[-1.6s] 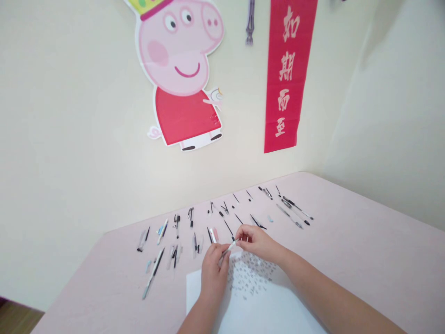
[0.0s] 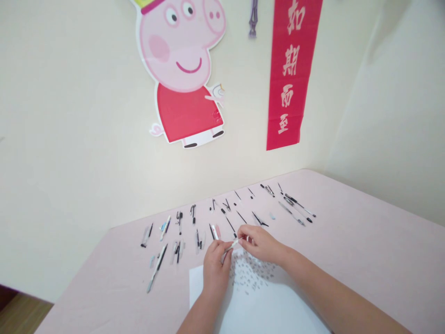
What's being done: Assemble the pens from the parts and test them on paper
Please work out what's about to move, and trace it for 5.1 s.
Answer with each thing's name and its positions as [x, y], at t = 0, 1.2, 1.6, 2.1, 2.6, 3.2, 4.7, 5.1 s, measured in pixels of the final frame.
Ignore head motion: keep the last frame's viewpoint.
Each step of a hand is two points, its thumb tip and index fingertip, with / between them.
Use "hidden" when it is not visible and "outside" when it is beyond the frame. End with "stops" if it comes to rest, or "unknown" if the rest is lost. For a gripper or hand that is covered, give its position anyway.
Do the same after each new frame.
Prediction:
white and grey pen: [230, 248] [227, 249] [227, 246] [238, 252] [244, 241] [240, 270] stops
left hand: [230, 250]/[235, 245] [230, 248]/[234, 245] [227, 245]/[222, 234] [229, 247]/[228, 237] [218, 241]/[225, 239] [213, 240]/[221, 243] [216, 240]/[224, 245] [216, 241]/[224, 245]
right hand: [243, 242]/[241, 243] [236, 241]/[241, 241] [239, 244]/[228, 239] [244, 239]/[236, 238] [231, 249]/[235, 262] [240, 290]/[234, 294] stops

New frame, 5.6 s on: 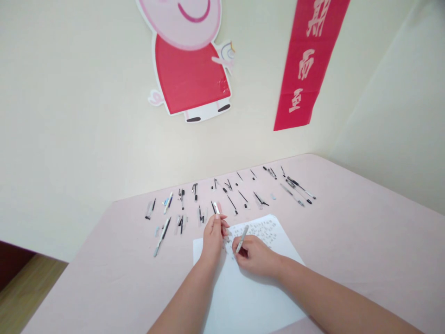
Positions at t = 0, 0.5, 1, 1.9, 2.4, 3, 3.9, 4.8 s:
white and grey pen: [242, 239] [246, 233] [248, 236] [237, 218] stops
left hand: [219, 215]/[226, 219] [219, 215]/[226, 219] [225, 216]/[232, 221] [238, 224]/[238, 224] [237, 223]/[237, 224] stops
right hand: [243, 256]/[236, 260] [239, 253]/[237, 253] [247, 226]/[238, 216] [270, 204]/[264, 189] [270, 206]/[270, 198] [275, 203]/[268, 197] [274, 205]/[265, 201] [277, 204]/[272, 205]

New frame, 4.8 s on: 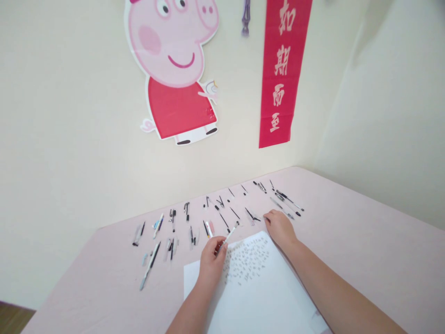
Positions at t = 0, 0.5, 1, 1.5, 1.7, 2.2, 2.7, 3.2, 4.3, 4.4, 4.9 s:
white and grey pen: [228, 238] [226, 238] [229, 240] [232, 240] [232, 241] [232, 241] [231, 238] [230, 236] [253, 213] [261, 210] [272, 211]
pale blue translucent pen cap: hidden [253, 217] [245, 226] [244, 230] [244, 232] [243, 233] [244, 226] [241, 221] [250, 201] [257, 198] [265, 203]
left hand: [226, 245]/[227, 242] [223, 246]/[226, 242] [225, 248]/[228, 245] [226, 249]/[230, 246] [227, 249]/[230, 246] [227, 249]/[232, 247] [228, 245]/[231, 243] [227, 244]/[223, 231] [232, 257]/[234, 244] stops
right hand: [267, 220]/[263, 220] [256, 218]/[254, 218] [250, 226]/[246, 223] [246, 231]/[243, 227] [246, 231]/[243, 228] [246, 233]/[243, 230] [247, 226]/[244, 221] [237, 254]/[226, 244] [257, 220]/[257, 216] [264, 216]/[263, 209] [276, 214]/[272, 211]

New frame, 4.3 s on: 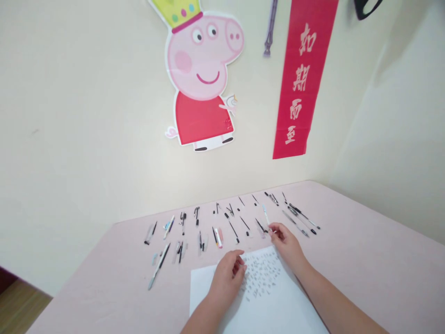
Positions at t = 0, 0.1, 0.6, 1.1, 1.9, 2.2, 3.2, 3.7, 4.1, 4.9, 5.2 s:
white and grey pen: [269, 224] [277, 222] [288, 224] [293, 226] [287, 221] stops
pale blue translucent pen cap: [265, 212] [272, 210] [278, 216] [282, 217] [278, 212] stops
clear pen barrel with black grip: [268, 196] [268, 196] [268, 196] [268, 196] [268, 196] [268, 196] [266, 193] [269, 190] [259, 204] [229, 251] [230, 250]
pen cap with black clip: [275, 199] [275, 199] [275, 199] [275, 199] [275, 199] hidden hidden hidden hidden [238, 259] [240, 259]
left hand: [242, 268]/[244, 255] [242, 268]/[245, 257] [242, 266]/[246, 257] [243, 267]/[246, 258] [243, 267]/[247, 258] [242, 266]/[246, 258] [243, 266]/[247, 258] [242, 266]/[247, 258] [242, 264]/[246, 256] [232, 251]/[232, 250] [230, 248]/[227, 246]
right hand: [269, 232]/[269, 228] [277, 229]/[275, 222] [289, 229]/[284, 225] [291, 230]/[288, 227] [286, 222]/[284, 220] [279, 204]/[275, 204] [270, 197]/[269, 196] [268, 201]/[268, 196] unknown

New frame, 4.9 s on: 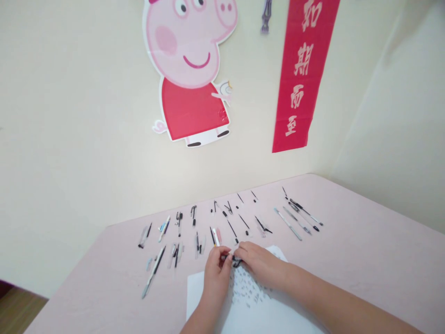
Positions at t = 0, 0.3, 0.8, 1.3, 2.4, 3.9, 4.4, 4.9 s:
clear pen barrel with black grip: [227, 256] [228, 255] [217, 249] [225, 258] stops
pen cap with black clip: [237, 263] [239, 263] [242, 261] [244, 261] [247, 268] stops
black ink refill: hidden [236, 258] [238, 259] [240, 259] [242, 260] [242, 239] [254, 230] [254, 230]
left hand: [231, 255]/[231, 253] [228, 251]/[225, 249] [219, 247]/[214, 246] [216, 245]/[213, 244] [228, 258]/[232, 247] [225, 259]/[228, 250] stops
right hand: [244, 262]/[237, 263] [247, 261]/[238, 262] [248, 262]/[237, 258] [253, 264]/[239, 259] [253, 252]/[251, 255] [251, 252]/[247, 250] [247, 237]/[248, 235] [246, 238]/[247, 235]

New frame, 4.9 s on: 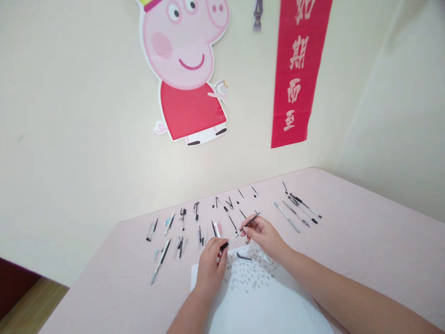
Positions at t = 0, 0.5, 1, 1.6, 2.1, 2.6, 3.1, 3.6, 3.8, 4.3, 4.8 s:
black ink refill: [250, 222] [239, 235] [230, 241] [228, 241] [229, 242] [230, 241] [232, 241] hidden hidden hidden hidden
small pen tip cone: hidden hidden hidden [247, 243] [245, 243] [239, 237] [238, 237] [235, 244] stops
right hand: [242, 229]/[243, 227] [239, 237]/[236, 241] [237, 241]/[231, 239] [249, 240]/[245, 242] [248, 242]/[248, 247] [242, 241]/[240, 242] [241, 239]/[239, 239] [239, 244]/[237, 244] [238, 245]/[236, 245] [238, 246]/[237, 247] [238, 244]/[240, 249]

